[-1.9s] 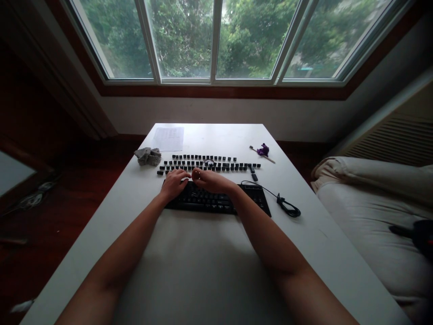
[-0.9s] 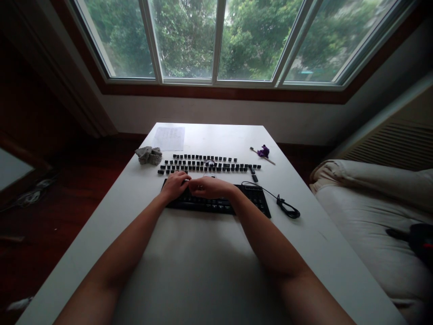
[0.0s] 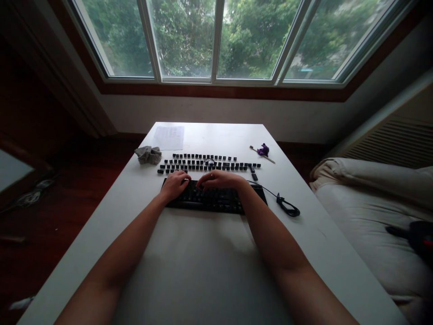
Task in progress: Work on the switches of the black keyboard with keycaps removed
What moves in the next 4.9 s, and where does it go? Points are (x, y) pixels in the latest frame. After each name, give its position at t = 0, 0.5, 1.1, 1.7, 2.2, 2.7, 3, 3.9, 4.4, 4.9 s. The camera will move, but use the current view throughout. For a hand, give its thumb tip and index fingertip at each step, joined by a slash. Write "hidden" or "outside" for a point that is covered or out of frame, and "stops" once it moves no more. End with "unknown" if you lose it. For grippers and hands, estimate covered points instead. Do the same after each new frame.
keycap puller: (200, 185) (203, 176) (199, 176) (201, 174) (205, 173) (208, 170) (208, 170) (206, 171) (206, 170) (199, 175)
black keycap: hidden (199, 179) (195, 180) (188, 174) (190, 172) (191, 170) (191, 171) (188, 171) (188, 172) hidden
left hand: (188, 181)/(191, 181) (192, 182)/(198, 179) (195, 182)/(198, 183) (187, 176)/(190, 173) (188, 174)/(191, 173) (190, 174)/(195, 171) (190, 174)/(195, 171) (186, 172)/(191, 170) (187, 172)/(191, 171) (192, 180)/(195, 180)
right hand: (203, 186)/(197, 188) (204, 175)/(200, 177) (201, 178)/(195, 181) (204, 174)/(198, 177) (208, 173)/(201, 174) (211, 169)/(205, 171) (211, 170)/(204, 172) (208, 172)/(202, 173) (207, 173)/(203, 171) (198, 177)/(196, 178)

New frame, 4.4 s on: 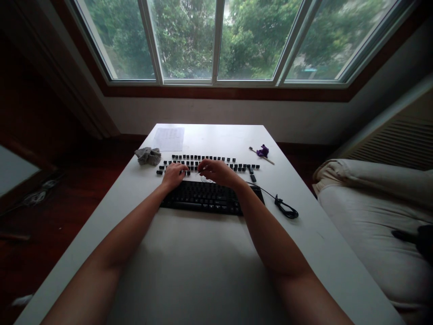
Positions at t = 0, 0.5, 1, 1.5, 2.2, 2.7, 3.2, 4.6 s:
keycap puller: (202, 171) (196, 176) (193, 178) (194, 181) (194, 184) (201, 189) (210, 189) (211, 187)
black keycap: hidden hidden hidden hidden hidden (191, 189) (197, 189) (201, 186)
left hand: (185, 173)/(189, 171) (190, 181)/(192, 181) (190, 182)/(192, 182) (191, 182)/(192, 183) (190, 182)/(192, 182) (189, 183)/(192, 182) (192, 183)/(195, 184) (198, 189)/(204, 188)
right hand: (203, 174)/(199, 171) (194, 178)/(192, 178) (193, 179)/(193, 179) (195, 186)/(192, 187) (194, 186)/(195, 187) (204, 193)/(202, 192) (214, 192)/(211, 188) (217, 190)/(213, 188)

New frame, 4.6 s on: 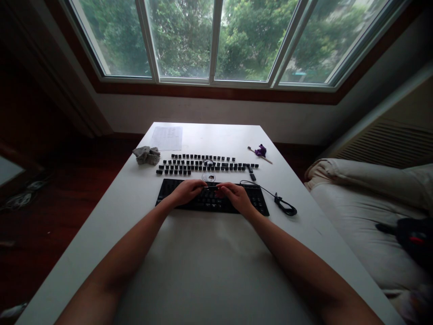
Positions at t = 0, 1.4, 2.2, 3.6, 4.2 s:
black keycap: (205, 186) (194, 170) stops
left hand: (202, 189)/(207, 188) (193, 173)/(196, 170) (195, 174)/(197, 172) (199, 186)/(202, 183) (204, 189)/(207, 186)

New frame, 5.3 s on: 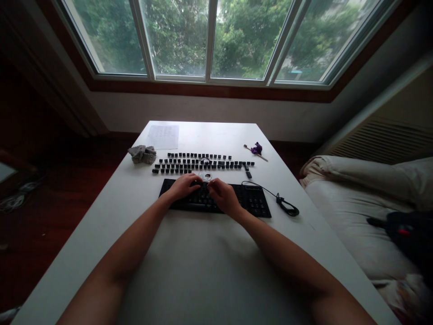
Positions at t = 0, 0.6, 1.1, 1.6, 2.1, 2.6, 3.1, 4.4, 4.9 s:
keycap puller: (210, 186) (216, 184) (215, 183) (213, 184) (214, 184) (221, 184) stops
black keycap: hidden hidden (206, 185) (206, 185) (207, 185) (204, 186) (206, 185) (197, 170) (196, 171)
left hand: (200, 187)/(202, 183) (199, 187)/(202, 183) (203, 189)/(207, 186) (202, 189)/(209, 189) (204, 191)/(210, 189) (200, 191)/(206, 189) (202, 192)/(208, 188) (194, 174)/(198, 171) (195, 173)/(199, 170)
right hand: (209, 189)/(209, 190) (218, 183)/(218, 184) (219, 181)/(219, 181) (216, 183)/(216, 183) (219, 182)/(218, 182) (228, 179)/(227, 180) stops

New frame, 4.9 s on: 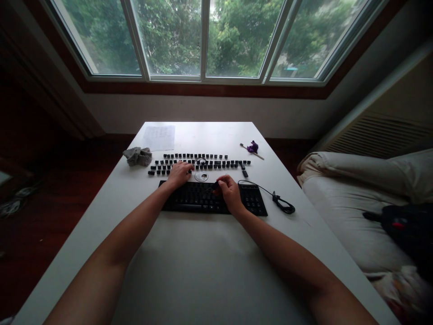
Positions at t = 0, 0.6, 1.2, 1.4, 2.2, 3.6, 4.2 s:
keycap puller: (216, 185) (212, 180) (208, 180) (205, 184) (214, 185) stops
left hand: (190, 174)/(194, 171) (199, 187)/(200, 183) (200, 190)/(202, 185) (200, 190)/(202, 185) (198, 189)/(200, 185) (190, 175)/(195, 170) (194, 175)/(200, 172)
right hand: (220, 181)/(219, 181) (217, 176)/(217, 178) (207, 182)/(205, 180) (204, 189)/(202, 190) (217, 186)/(213, 186) stops

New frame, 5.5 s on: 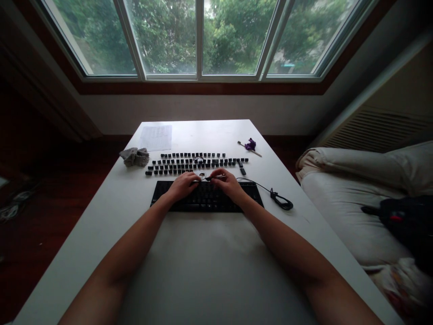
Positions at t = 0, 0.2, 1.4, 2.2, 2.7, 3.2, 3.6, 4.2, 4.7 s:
keycap puller: (212, 178) (212, 178) (208, 188) (214, 186) (213, 181) (214, 180) (217, 179) stops
black keycap: hidden hidden hidden hidden (206, 183) (204, 182) (195, 169) stops
left hand: (198, 184)/(202, 182) (198, 185)/(202, 183) (197, 186)/(201, 183) (197, 185)/(201, 182) (203, 188)/(208, 184) (202, 186)/(206, 183) (194, 172)/(198, 171) stops
right hand: (212, 181)/(213, 176) (214, 178)/(213, 173) (210, 192)/(206, 191) (219, 188)/(214, 187) (216, 181)/(212, 179) (216, 179)/(214, 177) (219, 178)/(217, 175) (218, 180)/(215, 178) (220, 174)/(218, 171)

